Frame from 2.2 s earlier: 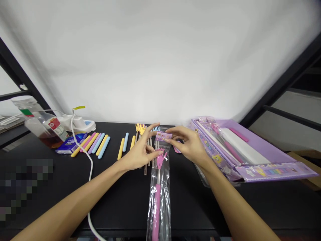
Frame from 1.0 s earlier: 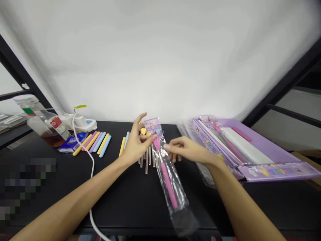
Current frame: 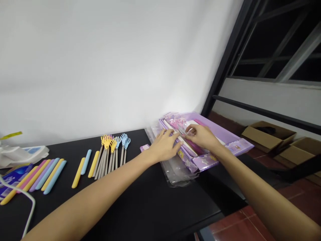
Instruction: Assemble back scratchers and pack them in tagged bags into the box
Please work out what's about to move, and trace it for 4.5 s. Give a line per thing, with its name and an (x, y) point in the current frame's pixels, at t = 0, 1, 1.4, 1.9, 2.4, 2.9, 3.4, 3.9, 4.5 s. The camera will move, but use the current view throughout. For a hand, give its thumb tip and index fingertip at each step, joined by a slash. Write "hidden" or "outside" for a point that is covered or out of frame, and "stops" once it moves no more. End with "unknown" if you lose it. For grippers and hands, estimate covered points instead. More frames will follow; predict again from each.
pink back scratcher in tagged clear bag: (190, 139) (172, 139) stops
telescopic metal rod with blue claw: (125, 150) (125, 150) (121, 165) (124, 162) (131, 134) (138, 137) (134, 141) (132, 139) (129, 148)
light blue handle grip: (86, 162) hidden hidden hidden (92, 144) (107, 150) (107, 153) (105, 150) (103, 152)
left hand: (183, 142)/(181, 135) (104, 149)/(108, 152) (98, 154)/(100, 157) (85, 163)/(88, 158) (90, 150)/(95, 145) (105, 154)/(113, 146) (111, 155)/(105, 156) (110, 152)/(106, 152) (102, 152)/(106, 149)
right hand: (183, 136)/(185, 133) (127, 150)/(126, 149) (122, 158)/(125, 155) (125, 158)/(124, 155) (125, 136)/(131, 132) (141, 119)/(141, 136) (131, 128)/(133, 144) (124, 130)/(131, 139) (127, 150)/(134, 154)

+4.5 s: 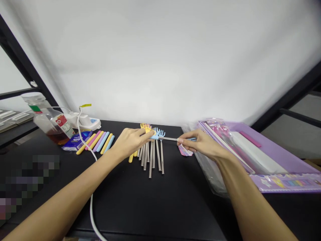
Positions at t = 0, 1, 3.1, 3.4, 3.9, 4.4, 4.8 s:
telescopic metal rod with blue claw: (177, 140) (166, 143) (195, 131) (172, 131) (171, 131) (179, 131) (187, 125)
light blue handle grip: (149, 137) (149, 144) (106, 133) (103, 134) (118, 138) (157, 134) (133, 126)
left hand: (149, 137)/(150, 135) (159, 146)/(158, 146) (146, 131)/(148, 131) (153, 132)/(164, 124) (156, 133)/(153, 130) (163, 136)/(154, 136) (147, 129)/(144, 128)
right hand: (176, 141)/(179, 148) (166, 144)/(164, 146) (273, 123)/(256, 130) (232, 117)/(216, 128) (208, 118)/(205, 128) (179, 125)/(180, 131) (210, 116)/(206, 126)

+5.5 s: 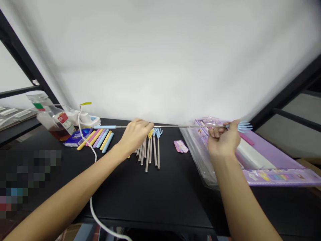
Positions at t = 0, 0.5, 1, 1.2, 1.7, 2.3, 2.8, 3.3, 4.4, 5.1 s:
telescopic metal rod with blue claw: (181, 127) (192, 127) (188, 126) (191, 127) (182, 124) (189, 126) (194, 129) (204, 127) (167, 127) (169, 124)
light blue handle grip: (105, 127) (118, 124) (145, 128) (159, 129) (142, 124) (111, 120) (116, 129) (121, 129) (123, 136) (148, 128)
left hand: (148, 127)/(148, 129) (140, 126)/(136, 128) (152, 131)/(149, 128) (154, 132)/(148, 130) (145, 127)/(142, 128) (138, 123)/(138, 124) (146, 128)/(147, 130) (148, 128)/(148, 129) (154, 131)/(150, 129) (148, 131)/(154, 125)
right hand: (238, 119)/(227, 124) (256, 124)/(244, 128) (216, 114)/(208, 124) (207, 115)/(202, 125) (203, 113)/(196, 124) (258, 125)/(241, 129) (269, 123)/(249, 128) (248, 118)/(231, 125) (197, 115)/(197, 124) (180, 133)/(182, 115)

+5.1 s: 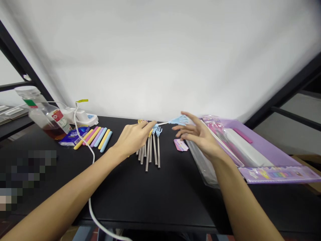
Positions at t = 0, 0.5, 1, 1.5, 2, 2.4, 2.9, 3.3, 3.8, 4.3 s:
telescopic metal rod with blue claw: (170, 123) (168, 134) (177, 134) (177, 133) (177, 132) (177, 131) (162, 109) (161, 111) (173, 102) (167, 136)
light blue handle grip: (148, 127) (149, 135) (157, 138) (157, 140) (158, 140) (158, 139) (154, 137) (154, 137) (179, 130) (189, 143)
long clear plastic bag: hidden hidden hidden hidden (205, 149) (205, 149) (174, 150) (159, 137) (152, 132) (149, 128)
left hand: (147, 129)/(154, 123) (148, 135)/(152, 134) (158, 140)/(162, 138) (160, 141)/(164, 142) (161, 142)/(162, 146) (162, 142)/(162, 146) (160, 126)/(168, 127) (160, 128)/(167, 126) (153, 126)/(147, 111) (149, 122)/(147, 117)
right hand: (181, 132)/(183, 114) (199, 141)/(197, 133) (201, 138)/(199, 133) (200, 142)/(198, 137) (203, 137)/(201, 136) (203, 133)/(204, 136) (164, 138)/(158, 136) (156, 141)/(155, 142) (173, 131)/(169, 130) (182, 143)/(180, 145)

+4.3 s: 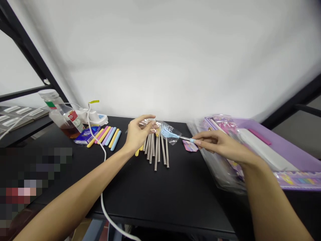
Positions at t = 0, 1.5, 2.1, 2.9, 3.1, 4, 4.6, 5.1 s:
telescopic metal rod with blue claw: (177, 136) (173, 132) (168, 126) (166, 128) (164, 126) (143, 114) (144, 112) (154, 113)
light blue handle grip: (200, 143) (195, 140) (188, 135) (184, 138) (182, 135) (166, 133) (159, 129) (166, 136)
long clear plastic bag: (158, 127) (163, 128) (157, 123) (153, 123) (150, 122) (153, 122) (154, 124) (159, 124)
left hand: (158, 121)/(156, 117) (164, 125)/(159, 115) (161, 121)/(155, 111) (157, 120)/(152, 112) (157, 119)/(149, 108) (167, 126)/(166, 119) (161, 121)/(158, 117) (172, 134)/(170, 129)
right hand: (193, 143)/(190, 144) (189, 138)/(188, 140) (183, 137)/(185, 135) (181, 131)/(181, 139) (183, 138)/(184, 137) (173, 144)/(188, 137) (181, 159)/(174, 149) (170, 146)/(177, 139)

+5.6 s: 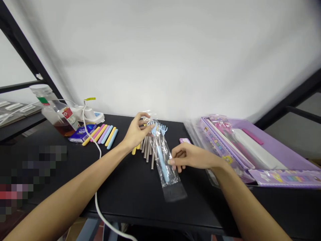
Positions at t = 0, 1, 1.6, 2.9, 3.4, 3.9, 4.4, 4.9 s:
telescopic metal rod with blue claw: (155, 137) (163, 147) (164, 154) (167, 163) stops
light blue handle grip: (163, 165) (163, 185) (161, 193) (157, 207) (150, 202) (152, 202) (151, 200) (150, 199)
long clear plastic bag: (161, 158) (165, 177) (163, 180) (162, 188) (157, 185) stops
small pink and purple tag: (185, 141) (186, 143) (189, 131) (177, 132) (181, 128) stops
left hand: (156, 124)/(149, 118) (166, 138)/(163, 129) (169, 144)/(170, 119) (174, 153)/(175, 121) (173, 151)/(181, 129) (174, 151)/(177, 126) (173, 152)/(177, 125) (174, 151)/(180, 140)
right hand: (168, 159)/(176, 164) (186, 143)/(189, 140) (186, 132)/(189, 128) (182, 128)/(183, 127) (180, 131)/(182, 125) (181, 130)/(184, 126) stops

